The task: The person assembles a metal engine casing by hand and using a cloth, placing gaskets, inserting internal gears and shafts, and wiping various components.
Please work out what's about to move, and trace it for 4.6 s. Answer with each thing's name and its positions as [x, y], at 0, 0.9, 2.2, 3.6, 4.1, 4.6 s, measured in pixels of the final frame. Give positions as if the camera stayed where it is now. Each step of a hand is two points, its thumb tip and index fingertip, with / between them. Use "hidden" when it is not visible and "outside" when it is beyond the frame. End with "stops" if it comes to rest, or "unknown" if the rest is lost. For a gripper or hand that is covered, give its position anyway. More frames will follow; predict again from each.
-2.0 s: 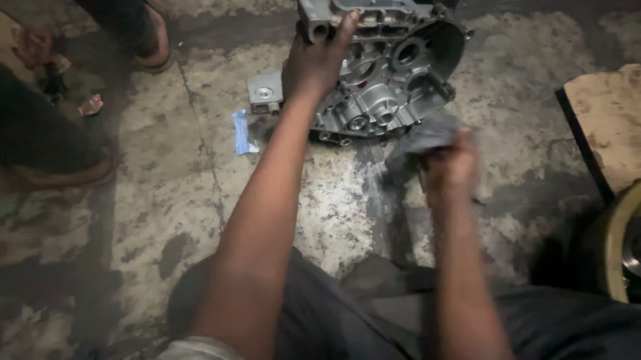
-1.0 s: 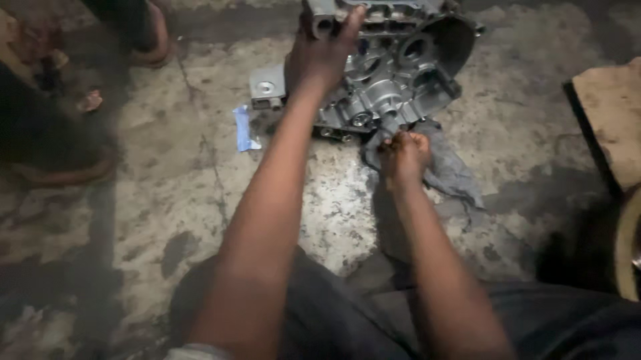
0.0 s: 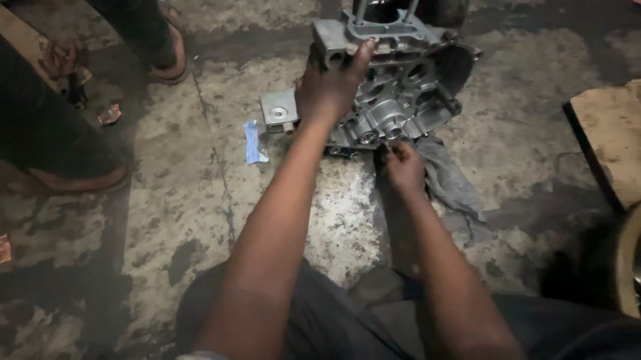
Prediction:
grey cloth rag: [445, 180] [447, 176] [391, 161] [430, 117] [440, 162] [439, 169]
left hand: [371, 48]/[329, 40] [374, 45]/[331, 44] [372, 50]/[326, 34] [372, 47]/[336, 46] [375, 57]/[344, 56] [358, 44]/[314, 41]
right hand: [389, 153]/[390, 147] [389, 165]/[394, 134] [410, 163]/[406, 140] [408, 162]/[399, 135] [380, 146]/[389, 133] [406, 140]/[404, 160]

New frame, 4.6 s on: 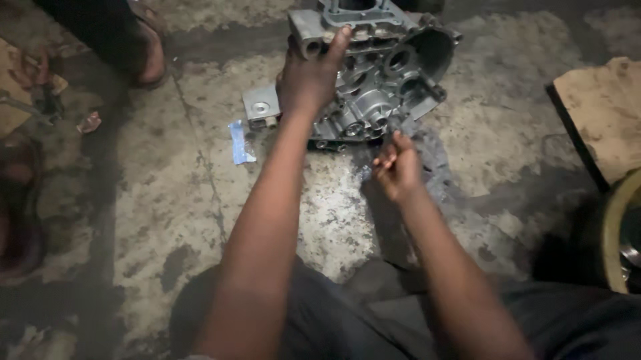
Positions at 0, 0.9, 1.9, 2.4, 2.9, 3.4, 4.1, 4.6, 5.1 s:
grey cloth rag: [431, 160] [427, 166] [423, 165] [424, 164] [425, 164] [417, 168] [421, 161] stops
left hand: [345, 36]/[300, 34] [351, 43]/[323, 39] [351, 34]/[306, 35] [350, 35]/[305, 33] [351, 32]/[305, 30] [348, 39]/[317, 25] [352, 42]/[322, 41] [350, 40]/[312, 37] [349, 34]/[313, 31]
right hand: [398, 132]/[396, 152] [342, 156]/[365, 130] [360, 145]/[357, 130] [360, 138]/[362, 130] [355, 153]/[357, 132] [348, 142]/[353, 142] [350, 169]/[361, 129] [358, 150]/[358, 134] [375, 137]/[373, 134]

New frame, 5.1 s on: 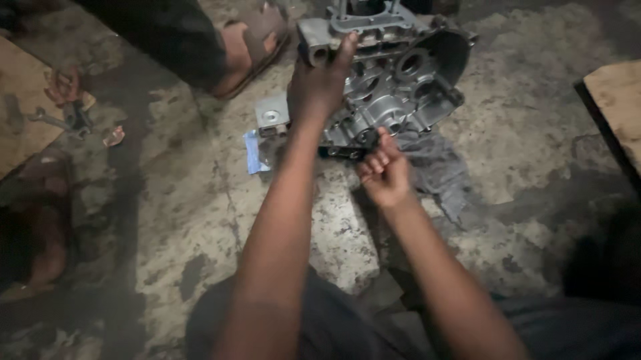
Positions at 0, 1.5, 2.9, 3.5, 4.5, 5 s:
left hand: [354, 38]/[318, 36] [356, 37]/[306, 37] [355, 39]/[310, 39] [356, 39]/[303, 38] [357, 42]/[299, 38] [354, 43]/[304, 42]
right hand: [386, 141]/[384, 137] [367, 182]/[376, 146] [360, 163]/[376, 150] [361, 172]/[373, 147] [368, 156]/[369, 148] [361, 173]/[371, 154]

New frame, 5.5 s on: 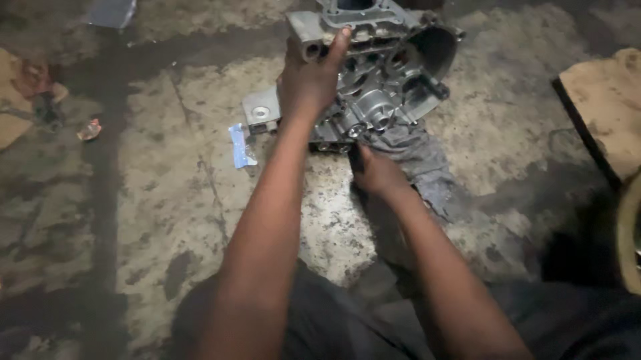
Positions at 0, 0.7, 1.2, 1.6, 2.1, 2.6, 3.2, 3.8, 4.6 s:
left hand: [346, 37]/[286, 37] [344, 33]/[285, 37] [344, 37]/[290, 38] [343, 40]/[297, 39] [342, 41]/[295, 37] [345, 37]/[286, 37] [340, 41]/[294, 36] [340, 39]/[289, 39] [341, 49]/[333, 22]
right hand: [359, 175]/[361, 142] [376, 145]/[380, 150] [358, 147]/[365, 155] [368, 137]/[374, 142] [351, 146]/[358, 141] [349, 141]/[356, 138] [347, 141]/[351, 134] [348, 162]/[347, 140] [356, 151]/[356, 144]

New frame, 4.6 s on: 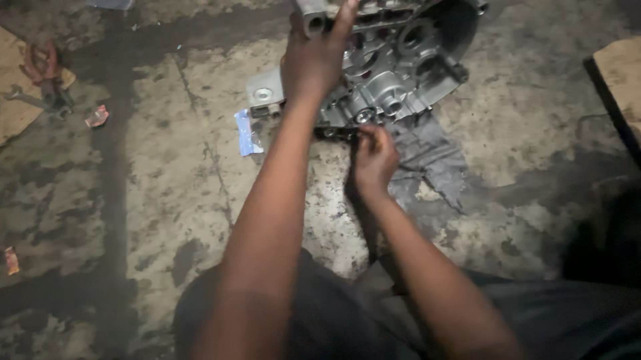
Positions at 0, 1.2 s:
grey cloth rag: [429, 158] [404, 136]
left hand: [350, 26]/outside [366, 25]/[308, 5]
right hand: [365, 138]/[365, 130] [444, 97]/[447, 98]

